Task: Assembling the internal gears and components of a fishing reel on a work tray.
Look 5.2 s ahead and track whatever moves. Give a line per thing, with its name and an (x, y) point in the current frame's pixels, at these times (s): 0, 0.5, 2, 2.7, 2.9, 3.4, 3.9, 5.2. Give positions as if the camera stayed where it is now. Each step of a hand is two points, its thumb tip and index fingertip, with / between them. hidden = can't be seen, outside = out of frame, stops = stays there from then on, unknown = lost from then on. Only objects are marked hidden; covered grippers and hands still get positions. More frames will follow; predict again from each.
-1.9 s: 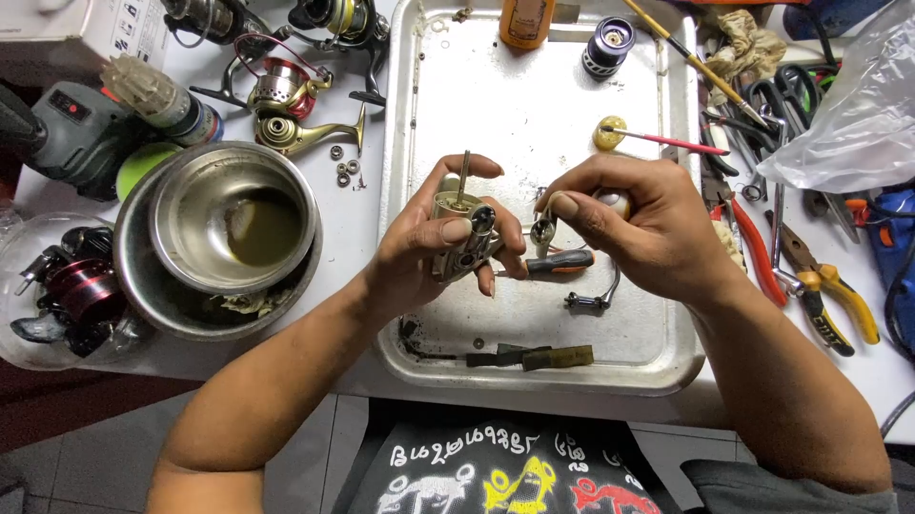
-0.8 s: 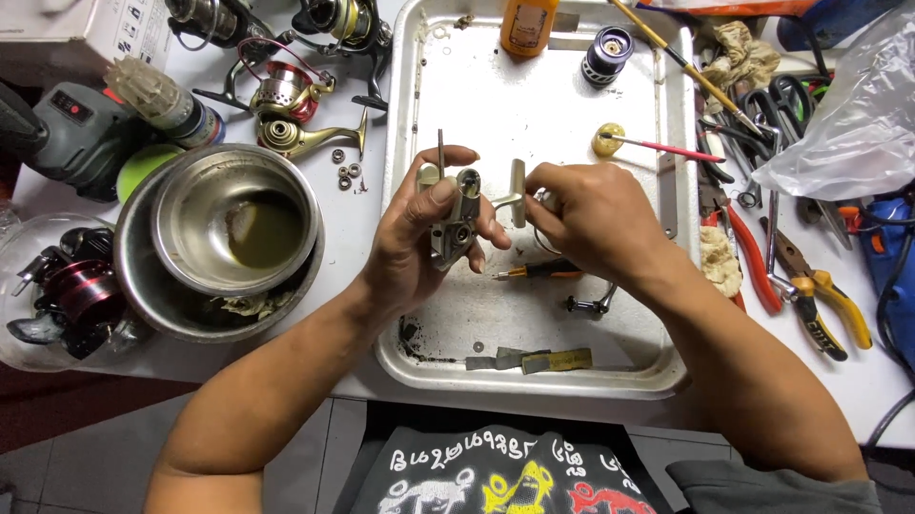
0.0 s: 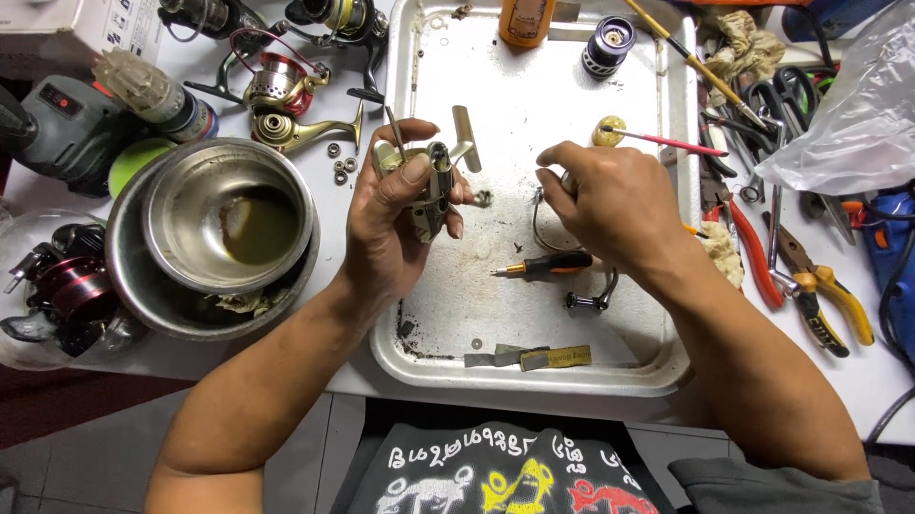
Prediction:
silver spinning reel body: (426, 186) (424, 184) (424, 175) (414, 171) (415, 170) (422, 172) stops
large yellow screwdriver: (570, 180) (606, 161) (626, 174) (601, 186) (600, 185) (616, 179) (605, 187) (608, 198)
left hand: (417, 162)/(432, 127) (430, 169)/(433, 138) (444, 185)/(433, 139) (442, 171)/(422, 138) stops
right hand: (545, 174)/(542, 166) (574, 159)/(575, 134) (677, 139)/(664, 135) (605, 183)/(596, 171) (604, 199)/(594, 168) (673, 166)/(621, 156) (630, 197)/(624, 148) (613, 229)/(604, 167)

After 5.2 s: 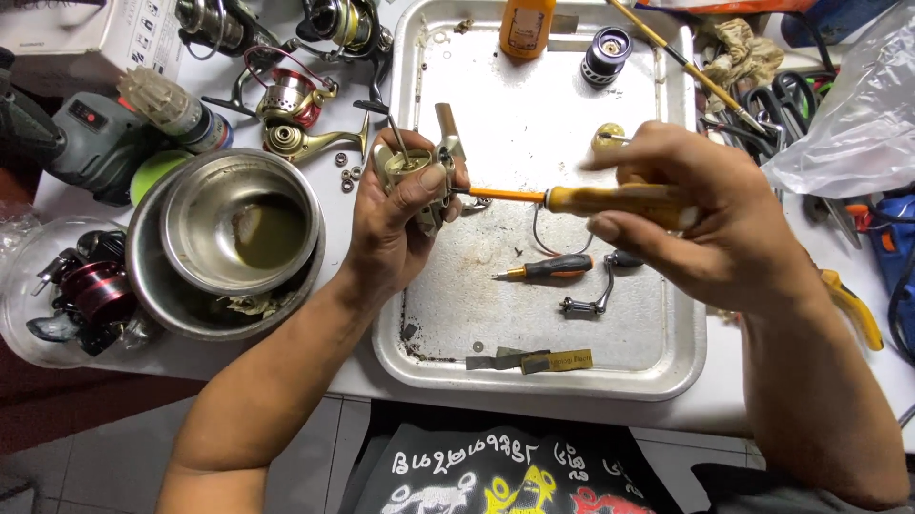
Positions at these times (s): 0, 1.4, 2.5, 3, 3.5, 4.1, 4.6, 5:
silver spinning reel body: (419, 177) (416, 175) (415, 175) (413, 174) (418, 175) (416, 174) (415, 172) (437, 187)
large yellow screwdriver: (593, 200) (590, 180) (591, 172) (587, 172) (591, 167) (592, 161) (597, 159) (642, 176)
left hand: (437, 178)/(425, 150) (434, 170)/(420, 145) (438, 171)/(421, 144) (437, 170)/(420, 145) (441, 171)/(425, 146) (440, 171)/(423, 148) (442, 175)/(424, 145) (474, 205)/(448, 171)
right hand: (599, 230)/(589, 170) (671, 156)/(622, 140) (615, 188)/(637, 96) (622, 188)/(629, 95) (621, 171)/(633, 94) (623, 178)/(626, 114) (642, 185)/(662, 131) (611, 207)/(601, 190)

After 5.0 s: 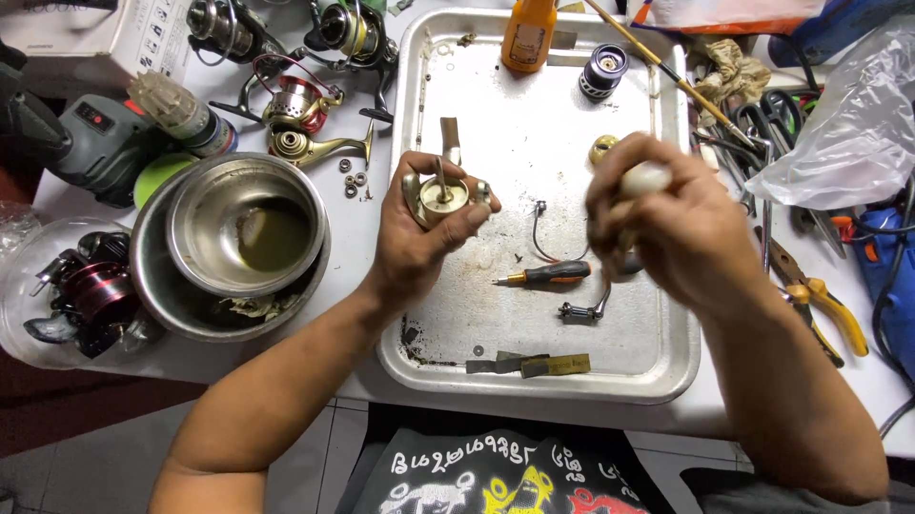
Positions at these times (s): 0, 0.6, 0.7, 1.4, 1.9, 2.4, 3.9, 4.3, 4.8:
silver spinning reel body: (445, 194) (465, 221) (464, 221) (315, 157) (299, 151) (314, 146) (479, 216) (475, 214) (397, 158)
large yellow screwdriver: (640, 186) (567, 232) (564, 232) (453, 148) (449, 99) hidden (576, 237) (569, 234) (593, 185)
small rotor arm cover: hidden hidden hidden hidden hidden hidden (527, 226) (525, 220) (539, 180)
left hand: (480, 211)/(454, 179) (512, 243)/(474, 193) (513, 244)/(473, 193) (372, 164)/(317, 134) (351, 156)/(298, 126) (364, 149)/(320, 126) (508, 251)/(485, 163) (502, 239)/(473, 169) (438, 180)/(390, 114)
right hand: (612, 214)/(603, 198) (512, 226)/(512, 236) (510, 230)/(510, 235) (447, 156)/(448, 162) (444, 104)/(438, 113) (473, 149)/(422, 118) (517, 244)/(528, 216) (512, 247)/(529, 224) (541, 197)/(556, 183)

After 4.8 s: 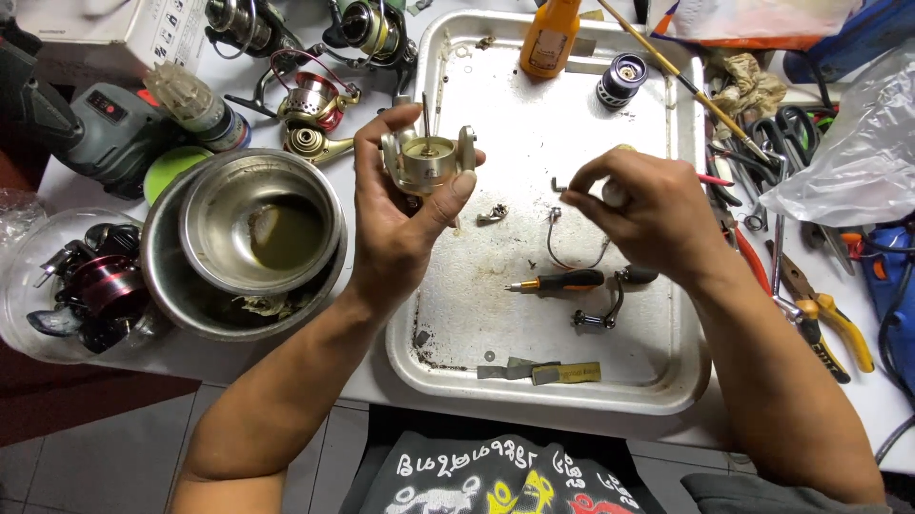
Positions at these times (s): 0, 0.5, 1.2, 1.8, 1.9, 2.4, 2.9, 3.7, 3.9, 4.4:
silver spinning reel body: (426, 160) (460, 181) (399, 149) (371, 148) (378, 147) (381, 143) (421, 152) (512, 235) (517, 241) (533, 245)
large yellow screwdriver: (615, 193) (606, 162) (678, 266) (698, 248) (696, 251) (653, 206) (640, 227) (609, 273) (607, 277) (742, 238)
left hand: (467, 184)/(420, 115) (501, 207)/(453, 153) (444, 170)/(380, 126) (428, 170)/(357, 120) (435, 176)/(363, 123) (435, 168)/(365, 115) (434, 176)/(432, 128) (494, 208)/(529, 190) (509, 216)/(534, 196) (546, 249)/(546, 235)
right hand: (561, 203)/(577, 189) (565, 177)/(573, 155) (531, 270)/(557, 266) (554, 258)/(571, 253) (562, 261)/(579, 256) (513, 224)/(526, 226) (469, 176)/(473, 160) (563, 249)/(553, 228) (554, 261)/(553, 229) (573, 253)/(569, 249)

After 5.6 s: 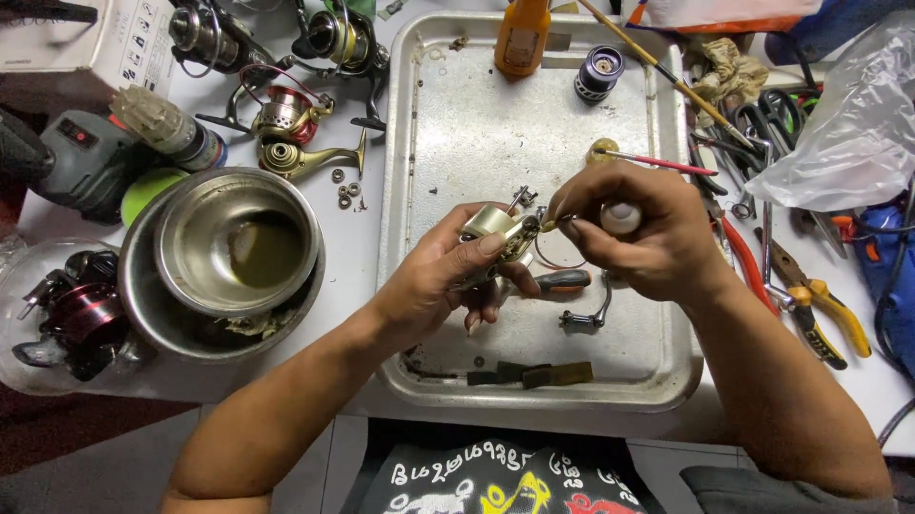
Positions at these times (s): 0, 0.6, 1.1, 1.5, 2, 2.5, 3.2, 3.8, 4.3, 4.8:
silver spinning reel body: (497, 238) (479, 225) (471, 257) (459, 252) (461, 237) (470, 243) (473, 245) (443, 218) (432, 211) (430, 208)
large yellow screwdriver: (619, 221) (615, 211) (595, 231) (591, 235) (601, 204) (576, 213) (610, 203) (649, 215) (651, 242) (653, 243)
small spring with guide pin: (549, 224) (555, 235) (519, 248) (502, 246) (530, 189) (527, 203) (520, 217) (514, 228) stops
left hand: (498, 242)/(511, 222) (494, 266)/(479, 191) (512, 272)/(501, 245) (501, 263)/(493, 245) (458, 206)/(472, 193) (447, 200)/(492, 187) (446, 196)/(500, 193) (411, 175)/(467, 176) (398, 168)/(457, 165) (394, 167)/(450, 162)
right hand: (570, 231)/(564, 214) (568, 226)/(571, 215) (535, 244)/(538, 233) (524, 229)/(515, 223) (554, 193)/(553, 185) (541, 210)/(545, 205) (571, 204)/(563, 183) (619, 193)/(630, 172) (631, 202)/(650, 190) (739, 115)/(748, 131)

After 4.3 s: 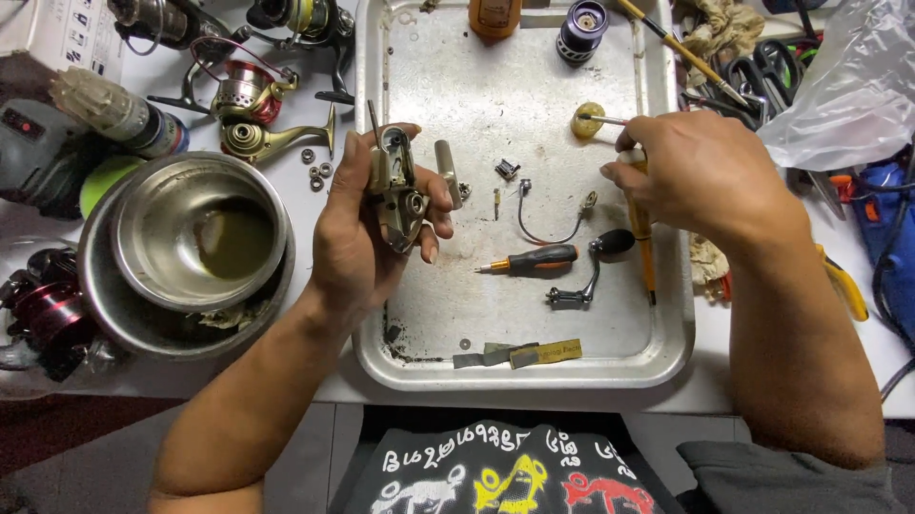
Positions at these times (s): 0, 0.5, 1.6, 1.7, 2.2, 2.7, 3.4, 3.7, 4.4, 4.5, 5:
silver spinning reel body: (396, 188) (393, 185) (404, 196) (405, 197) (425, 213) (447, 224) (452, 224) (426, 212) (403, 196) (401, 197) (431, 215)
metal tweezers: hidden hidden (711, 187) (717, 181) (601, 123) (522, 202) (501, 202) (553, 183) (506, 169) (518, 165) (530, 185)
clear plastic bag: (849, 89) (849, 89) (849, 89) (845, 87) (814, 59) stops
left hand: (351, 142)/(422, 137) (347, 142)/(415, 134) (361, 151)/(423, 147) (362, 152)/(424, 146) (395, 169)/(440, 155) (432, 204)/(455, 172) (439, 202)/(457, 172) (397, 172)/(435, 157) (360, 154)/(408, 134) (357, 152)/(406, 132) (402, 181)/(448, 153)
right hand: (615, 170)/(635, 156) (728, 68)/(739, 85) (718, 197)/(728, 193) (726, 189)/(743, 190) (646, 143)/(628, 122) (501, 210)/(505, 185) (504, 214)/(501, 197) (527, 201)/(524, 175) (516, 176)/(506, 167) (523, 170)/(515, 152) (505, 201)/(495, 179)

